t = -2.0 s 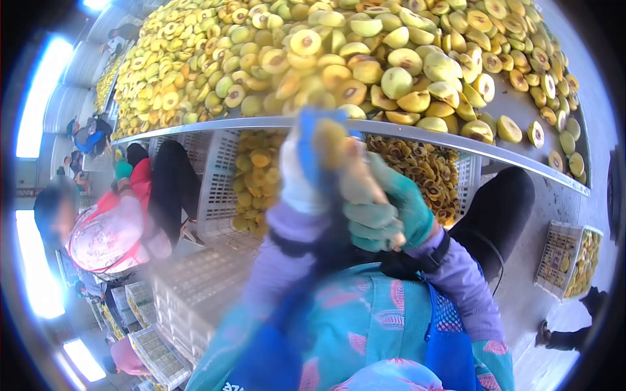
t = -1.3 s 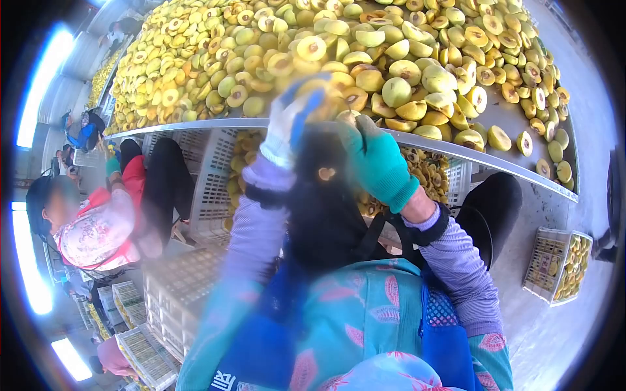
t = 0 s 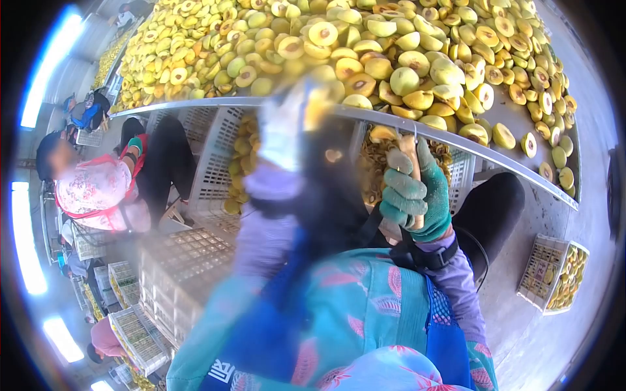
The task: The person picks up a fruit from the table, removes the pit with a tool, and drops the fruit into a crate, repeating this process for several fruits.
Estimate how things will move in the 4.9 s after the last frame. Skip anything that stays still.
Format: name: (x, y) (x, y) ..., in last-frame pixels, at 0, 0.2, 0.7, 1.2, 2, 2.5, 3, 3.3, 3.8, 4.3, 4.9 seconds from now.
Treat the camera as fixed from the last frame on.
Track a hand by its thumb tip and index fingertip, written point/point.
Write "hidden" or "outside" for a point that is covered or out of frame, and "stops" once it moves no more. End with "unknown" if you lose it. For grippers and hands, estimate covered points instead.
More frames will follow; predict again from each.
wooden-handled pitting tool: (411, 176) (392, 184) (350, 130) (355, 165) (353, 131) (396, 167) (371, 125) (348, 135) (359, 138) (368, 174) (380, 173)
yellow peach half: hidden hidden (325, 96) (358, 118) hidden hidden hidden hidden hidden hidden hidden
yellow peach half: hidden hidden hidden hidden (307, 80) (258, 127) hidden hidden hidden hidden hidden
yellow peach half: hidden hidden hidden hidden hidden hidden (290, 52) (345, 106) (364, 114) (369, 120) hidden
left hand: (314, 89)/(320, 90) (271, 81)/(253, 82) (326, 86)/(330, 74) (364, 116)/(361, 100) (296, 86)/(304, 82) (264, 101)/(257, 96) (298, 58)/(294, 44) (358, 113)/(349, 84) (367, 111)/(359, 88) (364, 105)/(370, 102) (289, 88)/(295, 71)
right hand: (420, 143)/(410, 164) (401, 157)/(387, 173) (346, 124)/(350, 130) (364, 140)/(352, 161) (348, 133)/(350, 131) (388, 142)/(377, 158) (364, 120)/(362, 127) (346, 128)/(354, 135) (357, 147)/(356, 133) (371, 132)/(354, 162) (387, 140)/(372, 162)

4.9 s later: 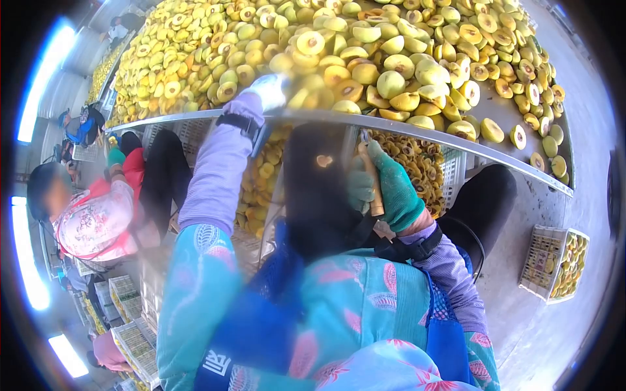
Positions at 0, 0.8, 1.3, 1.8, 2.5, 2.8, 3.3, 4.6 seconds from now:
wooden-handled pitting tool: (370, 174) (324, 121) (330, 146) (368, 184) (380, 175) (338, 124) (312, 142) hidden
yellow peach half: hidden (321, 95) (331, 118) (362, 127) hidden hidden hidden hidden
yellow peach half: hidden hidden hidden hidden (305, 87) (323, 92) (258, 136) (215, 179)
left hand: (280, 98)/(285, 81) (330, 95)/(329, 88) (333, 107)/(337, 107) (360, 115)/(362, 105) (300, 86)/(300, 81) (313, 87)/(329, 81) (256, 131)/(260, 121) (201, 174)/(214, 167)
right hand: (375, 143)/(362, 164) (324, 120)/(329, 127) (326, 151)/(323, 143) (366, 143)/(349, 171) (384, 141)/(371, 160) (340, 92)/(333, 113) (300, 150)/(303, 140) (230, 164)/(234, 160)

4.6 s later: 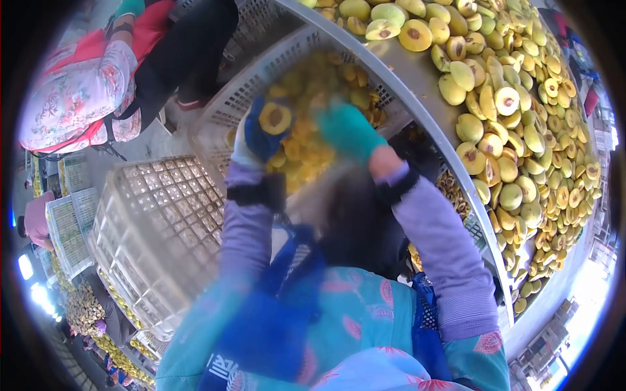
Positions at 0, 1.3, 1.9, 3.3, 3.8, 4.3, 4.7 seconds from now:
wooden-handled pitting tool: hidden (465, 303) (456, 284) (511, 256) (496, 250) (491, 257) (483, 240)
yellow peach half: (275, 117) (486, 248) hidden hidden hidden hidden hidden
yellow peach half: (507, 101) (507, 101) (507, 101) (529, 121) (503, 224) (499, 231) (499, 233)
left hand: (259, 100)/(281, 99) (496, 243)/(503, 230) (471, 163)/(469, 130) (532, 148)/(538, 130) (510, 249)/(528, 227) (520, 250)/(520, 227) (514, 250)/(519, 228)
right hand: (315, 119)/(320, 115) (485, 281)/(464, 299) (471, 263)/(460, 277) (514, 262)/(503, 252) (493, 265)/(488, 250) (474, 258)/(508, 257) (468, 254)/(478, 239)

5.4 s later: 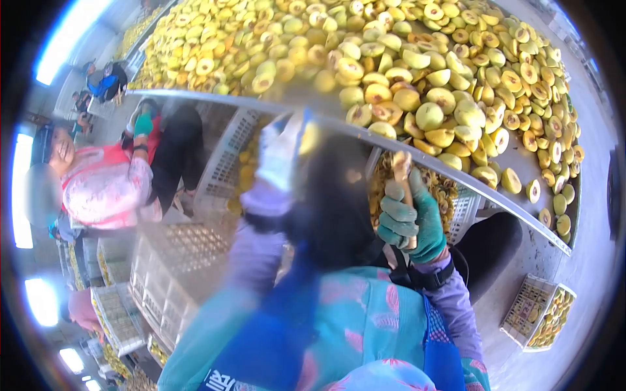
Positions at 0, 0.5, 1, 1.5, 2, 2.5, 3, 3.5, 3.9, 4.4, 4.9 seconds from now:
wooden-handled pitting tool: (405, 200) (408, 164) (392, 165) (387, 170) (388, 164) (385, 203) (391, 212) (391, 197) (371, 159) (370, 172) (367, 190)
yellow peach half: hidden (345, 83) (390, 138) (399, 150) (395, 144) (401, 158) (377, 169) hidden hidden hidden hidden
yellow peach half: hidden hidden hidden hidden hidden hidden (358, 121) (359, 113) (359, 127) (373, 146) (380, 164)
left hand: (327, 129)/(317, 111) (351, 89)/(349, 79) (393, 134)/(390, 114) (397, 148)/(402, 130) (396, 142)/(393, 129) (403, 157)/(412, 148) (366, 153)/(375, 156) (357, 114)/(346, 103) (366, 128)/(370, 115) (386, 144)/(387, 133) (383, 147)/(391, 135)
right hand: (411, 174)/(398, 190) (416, 152)/(399, 165) (396, 169)/(395, 161) (376, 186)/(382, 165) (381, 177)/(382, 162) (394, 172)/(377, 187) (401, 183)/(393, 204) (386, 190)/(391, 183) (367, 172)/(367, 161) (369, 184)/(368, 164) (362, 192)/(354, 191)

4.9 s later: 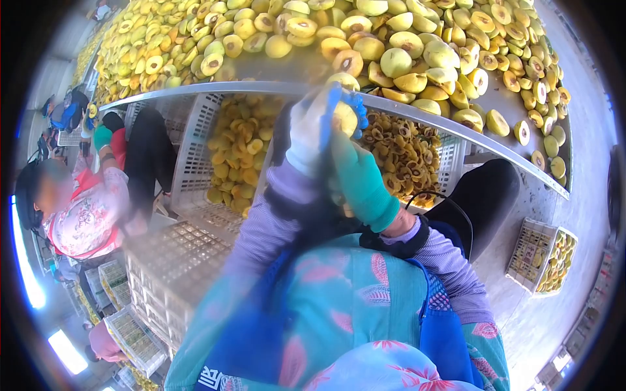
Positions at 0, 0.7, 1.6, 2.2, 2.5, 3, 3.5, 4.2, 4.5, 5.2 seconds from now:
wooden-handled pitting tool: (335, 152) (376, 157) (333, 79) (296, 109) (301, 112) (336, 159) (375, 170) (351, 172) (362, 170) (381, 136)
yellow peach half: hidden hidden (295, 82) (263, 92) (280, 92) (342, 106) (381, 121) (357, 128) (361, 124) hidden
yellow peach half: (342, 83) (342, 83) (342, 83) (342, 83) (342, 83) (342, 83) (342, 83) (342, 83) (342, 83) (339, 65)
left hand: (343, 100)/(351, 85) (288, 57)/(284, 34) (278, 97)/(290, 91) (265, 90)/(267, 74) (284, 96)/(283, 73) (347, 103)/(351, 83) (389, 113)/(397, 120) (366, 105)/(373, 114) (361, 101)/(376, 112) (337, 58)/(348, 52)
right hand: (330, 155)/(321, 156) (379, 127)/(364, 140) (319, 92)/(321, 89) (292, 133)/(290, 114) (294, 128)/(297, 121) (341, 121)/(323, 153) (380, 129)/(365, 162) (354, 131)/(337, 163) (363, 134)/(350, 165) (372, 134)/(367, 134)

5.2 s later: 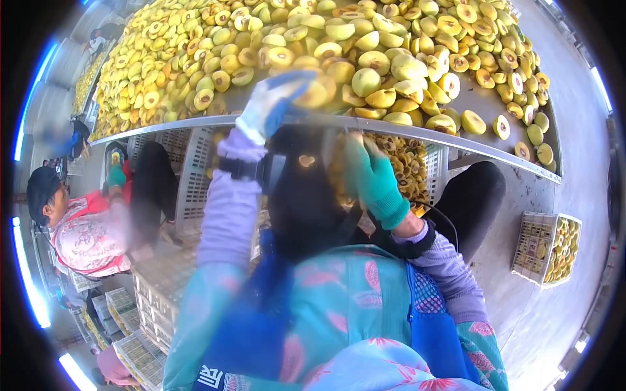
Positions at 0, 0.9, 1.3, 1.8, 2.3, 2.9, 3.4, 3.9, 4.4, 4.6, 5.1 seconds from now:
wooden-handled pitting tool: (352, 152) (336, 150) (331, 184) (363, 153) (335, 140) (341, 135) (363, 169) (347, 118) (332, 156) (340, 176) (358, 168)
yellow peach half: (311, 93) (338, 125) (293, 139) hidden hidden hidden hidden hidden hidden hidden hidden
yellow peach half: (322, 88) (322, 88) (322, 88) (333, 89) (334, 111) (343, 117) (264, 128) hidden hidden hidden hidden
yellow peach half: (311, 76) (311, 76) (311, 76) (311, 76) (311, 76) (311, 76) (311, 76) (309, 83) (338, 123) (329, 128) hidden
left hand: (305, 88)/(316, 80) (342, 119)/(338, 104) (302, 136)/(303, 121) (345, 92)/(329, 72) (332, 108)/(330, 90) (344, 111)/(340, 95) (262, 108)/(265, 106) (309, 82)/(307, 73) (340, 126)/(337, 101) (328, 127)/(326, 109) (296, 51)/(277, 46)
right hand: (343, 151)/(340, 152) (333, 146)/(324, 165) (333, 146)/(333, 182) (353, 150)/(351, 141) (338, 141)/(333, 140) (333, 144)/(332, 137) (368, 137)/(359, 155) (344, 124)/(340, 127) (330, 148)/(329, 163) (329, 146)/(325, 175) (358, 139)/(351, 156)

